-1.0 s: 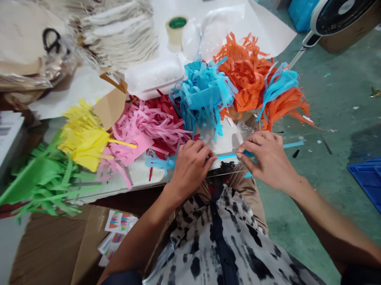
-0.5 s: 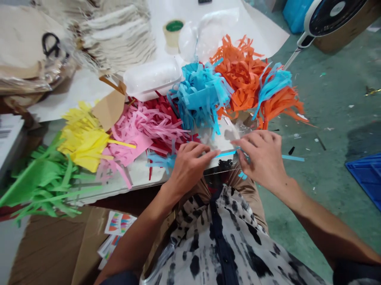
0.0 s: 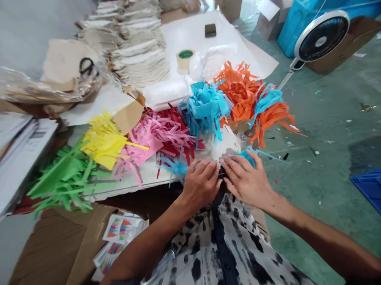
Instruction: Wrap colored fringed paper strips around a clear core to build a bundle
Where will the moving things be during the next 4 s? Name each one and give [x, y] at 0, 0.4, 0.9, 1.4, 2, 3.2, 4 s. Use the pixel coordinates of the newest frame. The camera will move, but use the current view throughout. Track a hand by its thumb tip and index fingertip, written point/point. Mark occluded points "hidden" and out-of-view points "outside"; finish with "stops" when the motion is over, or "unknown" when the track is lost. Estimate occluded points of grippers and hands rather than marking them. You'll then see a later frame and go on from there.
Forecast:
blue fringed paper strip: [221, 162] [221, 166] [216, 176] [198, 195] [170, 166] [152, 165] [150, 176]
left hand: [219, 176]/[222, 166] [212, 177]/[218, 171] [212, 187]/[216, 184] [206, 180]/[204, 178] [132, 149]/[142, 150] [150, 140]/[157, 137] [139, 151]/[150, 155]
right hand: [226, 176]/[220, 163] [232, 174]/[225, 158] [228, 175]/[217, 172] [207, 162]/[205, 167] [191, 168]/[191, 168] [151, 100]/[161, 107] [166, 95]/[170, 88]

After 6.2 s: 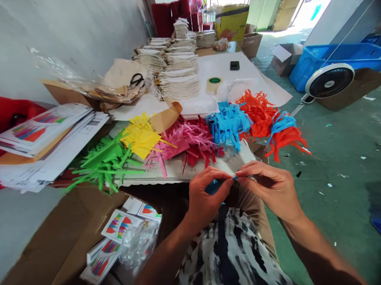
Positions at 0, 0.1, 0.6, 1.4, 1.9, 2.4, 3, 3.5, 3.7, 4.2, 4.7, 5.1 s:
blue fringed paper strip: [215, 186] [216, 186] [217, 186] [228, 181] [235, 182] [246, 180] [253, 180] [261, 175] [287, 124] [275, 121] stops
pink fringed paper bunch: [177, 142] [177, 142] [177, 142] [177, 142] [177, 142] [177, 142] [177, 142] [177, 142] [177, 142] [177, 142] [172, 135] [161, 131]
left hand: [234, 179]/[234, 182] [234, 180]/[234, 182] [236, 179]/[233, 178] [246, 176]/[243, 179] [250, 176]/[249, 181] [257, 177]/[253, 186] [256, 180]/[252, 189] [256, 176]/[252, 189] [246, 174]/[243, 187] [217, 167]/[217, 174] [178, 136]/[180, 132] [164, 128]/[157, 117]
right hand: [239, 179]/[238, 177] [240, 178]/[239, 178] [238, 177]/[238, 179] [251, 174]/[250, 176] [252, 181]/[251, 177] [263, 176]/[259, 180] [273, 172]/[271, 178] [277, 155]/[271, 167] [322, 110]/[308, 115] [264, 139]/[264, 129] [212, 155]/[207, 156] [204, 147]/[201, 147]

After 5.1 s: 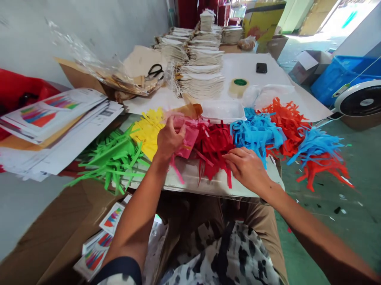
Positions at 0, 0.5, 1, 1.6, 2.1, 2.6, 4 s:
left hand: [183, 130]/[177, 117] [205, 151]/[211, 147] [200, 153]/[205, 142] [214, 148]/[220, 131] [209, 120]/[207, 116] [212, 147]/[222, 146] [210, 150]/[220, 148]
right hand: [228, 160]/[223, 158] [224, 148]/[223, 150] [227, 144]/[227, 145] [230, 141]/[229, 142] [233, 135]/[230, 137] [228, 125]/[232, 131] unknown

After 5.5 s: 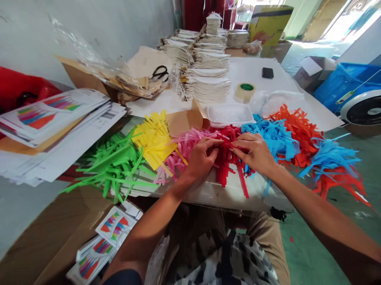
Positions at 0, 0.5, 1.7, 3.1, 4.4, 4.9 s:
red fringed paper strip: [227, 150] [227, 150] hidden [278, 224] [317, 281] outside
left hand: [217, 150]/[225, 143] [217, 147]/[223, 144] [224, 154]/[230, 149] [269, 248]/[279, 234] [315, 277]/[322, 275] outside
right hand: [233, 148]/[230, 149] [232, 144]/[237, 146] unknown

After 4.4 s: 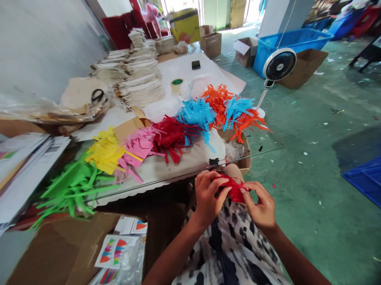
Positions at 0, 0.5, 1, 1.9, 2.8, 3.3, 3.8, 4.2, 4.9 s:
red fringed paper strip: [232, 188] [225, 208] [204, 204] [194, 160] [200, 160] [197, 156] [194, 159] [194, 157] [198, 158]
left hand: [228, 186]/[228, 181] [221, 202]/[218, 203] [204, 196]/[202, 196] [176, 151]/[178, 144] [177, 160]/[171, 145] [202, 168]/[205, 158] [170, 170]/[168, 160] [205, 174]/[202, 155] [190, 167]/[194, 163]
right hand: [242, 191]/[240, 189] [238, 186]/[225, 173] [212, 194]/[211, 186] [204, 151]/[206, 142] [208, 153]/[206, 144] [219, 152]/[211, 141] [211, 165]/[205, 158] [209, 167]/[203, 158] [209, 160]/[202, 159]

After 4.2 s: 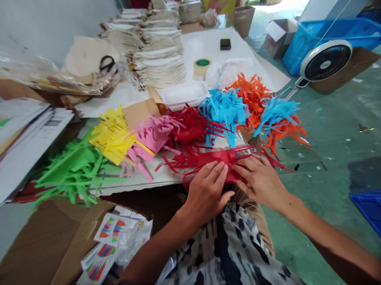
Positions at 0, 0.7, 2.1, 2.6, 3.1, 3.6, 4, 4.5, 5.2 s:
red fringed paper strip: [217, 164] [222, 167] [212, 164] [221, 163] [222, 163] [214, 166] [223, 170] [219, 166] [218, 167]
left hand: [231, 190]/[230, 167] [212, 176]/[217, 171] [193, 156]/[190, 160] [229, 187]/[227, 166] [226, 187]/[228, 170] [191, 172]/[192, 170] [214, 180]/[218, 175] [207, 165]/[202, 169] [205, 165]/[210, 162]
right hand: [234, 179]/[227, 166] [236, 172]/[227, 168] [228, 162]/[231, 162] [237, 158]/[238, 154] [233, 182]/[225, 166] [230, 180]/[224, 170] [237, 177]/[234, 176] [232, 164]/[236, 167] [232, 173]/[224, 168]

